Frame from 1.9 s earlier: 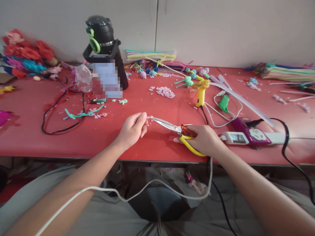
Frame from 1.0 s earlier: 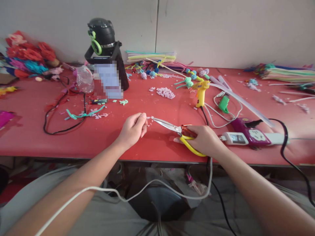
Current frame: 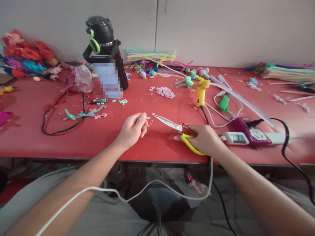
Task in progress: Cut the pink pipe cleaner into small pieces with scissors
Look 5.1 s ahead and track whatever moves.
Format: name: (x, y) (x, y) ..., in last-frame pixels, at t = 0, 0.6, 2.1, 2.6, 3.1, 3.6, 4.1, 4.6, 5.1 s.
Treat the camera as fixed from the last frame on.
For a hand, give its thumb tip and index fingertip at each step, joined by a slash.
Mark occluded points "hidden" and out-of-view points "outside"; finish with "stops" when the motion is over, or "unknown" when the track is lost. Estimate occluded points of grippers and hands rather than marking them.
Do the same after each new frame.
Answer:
yellow-handled scissors: (182, 129) (180, 130) (177, 129) (178, 128) (179, 122) (180, 123) (183, 120) stops
short pink pipe cleaner: (148, 118) (131, 117) hidden hidden hidden hidden hidden hidden hidden
short pink pipe cleaner: hidden hidden (150, 86) (148, 119) (168, 135) (171, 135) stops
left hand: (146, 115)/(146, 126) (132, 115)/(118, 123) (150, 88)/(150, 86) (151, 119)/(145, 117) (170, 137)/(159, 131) (170, 134)/(163, 129) (170, 133)/(169, 135) stops
right hand: (174, 137)/(193, 139) (173, 137)/(190, 139) (173, 135)/(188, 137) (174, 135)/(189, 137) (169, 135)/(175, 144) (170, 135)/(176, 145) (172, 132)/(179, 143) stops

